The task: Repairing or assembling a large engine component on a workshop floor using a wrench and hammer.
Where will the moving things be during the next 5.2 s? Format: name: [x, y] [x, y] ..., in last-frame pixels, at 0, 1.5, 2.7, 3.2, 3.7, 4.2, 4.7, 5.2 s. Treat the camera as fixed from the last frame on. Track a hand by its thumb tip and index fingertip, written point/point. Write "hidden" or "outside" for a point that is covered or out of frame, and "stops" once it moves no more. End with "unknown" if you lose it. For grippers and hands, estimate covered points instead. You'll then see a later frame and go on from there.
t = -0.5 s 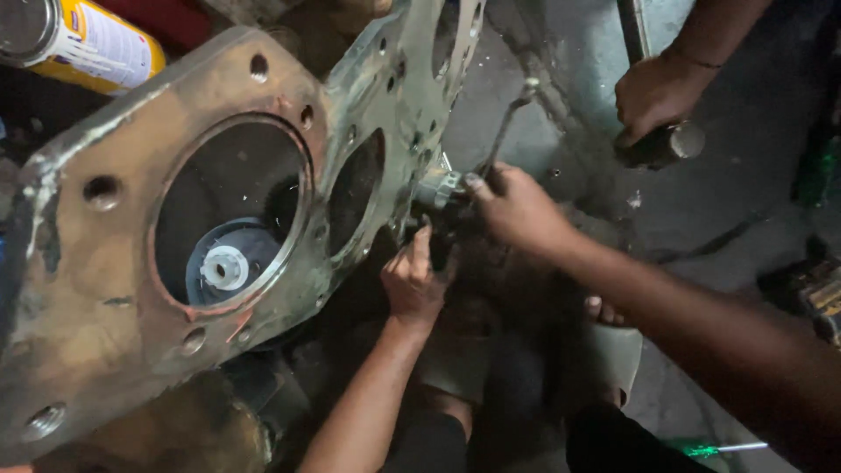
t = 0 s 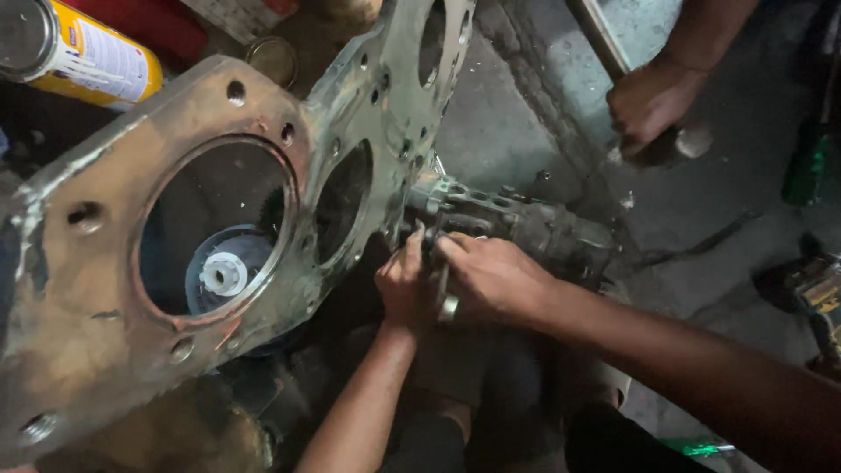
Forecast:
long steel ring wrench: [443, 277] [492, 162] [541, 164] [532, 168] [493, 169] [488, 168] [498, 160] [492, 161]
left hand: [443, 248]/[422, 224] [453, 251]/[421, 220] [440, 255]/[453, 231] [443, 248]/[450, 236] [457, 255]/[442, 232] [451, 251]/[448, 238] [453, 248]/[444, 234] [456, 242]/[436, 197]
right hand: [453, 298]/[448, 249] [468, 197]/[468, 206] [507, 194]/[508, 199] [506, 190]/[511, 196] [478, 201]/[475, 200] [474, 195]/[465, 194] [481, 170]/[482, 175] [474, 168]/[478, 182]

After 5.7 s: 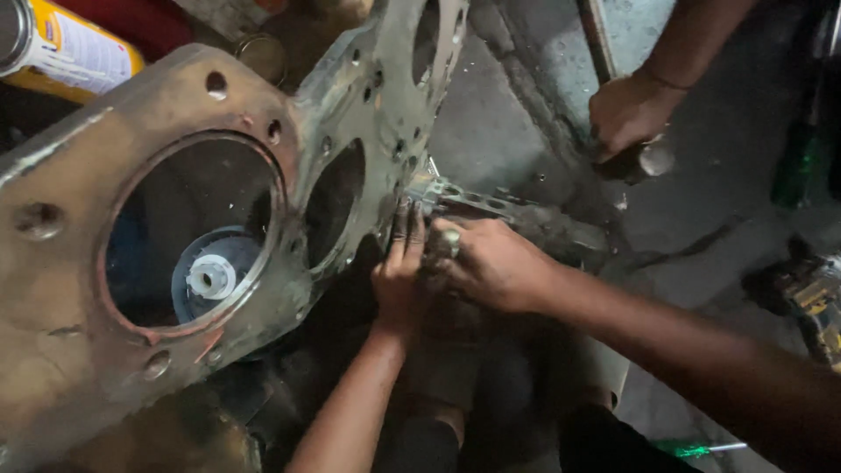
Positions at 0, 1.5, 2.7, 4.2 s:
long steel ring wrench: [444, 252] [485, 161] [498, 252] [487, 167]
right hand: [436, 258]/[435, 239] [468, 184]/[481, 178] [463, 244]/[453, 225] [489, 215]/[469, 203]

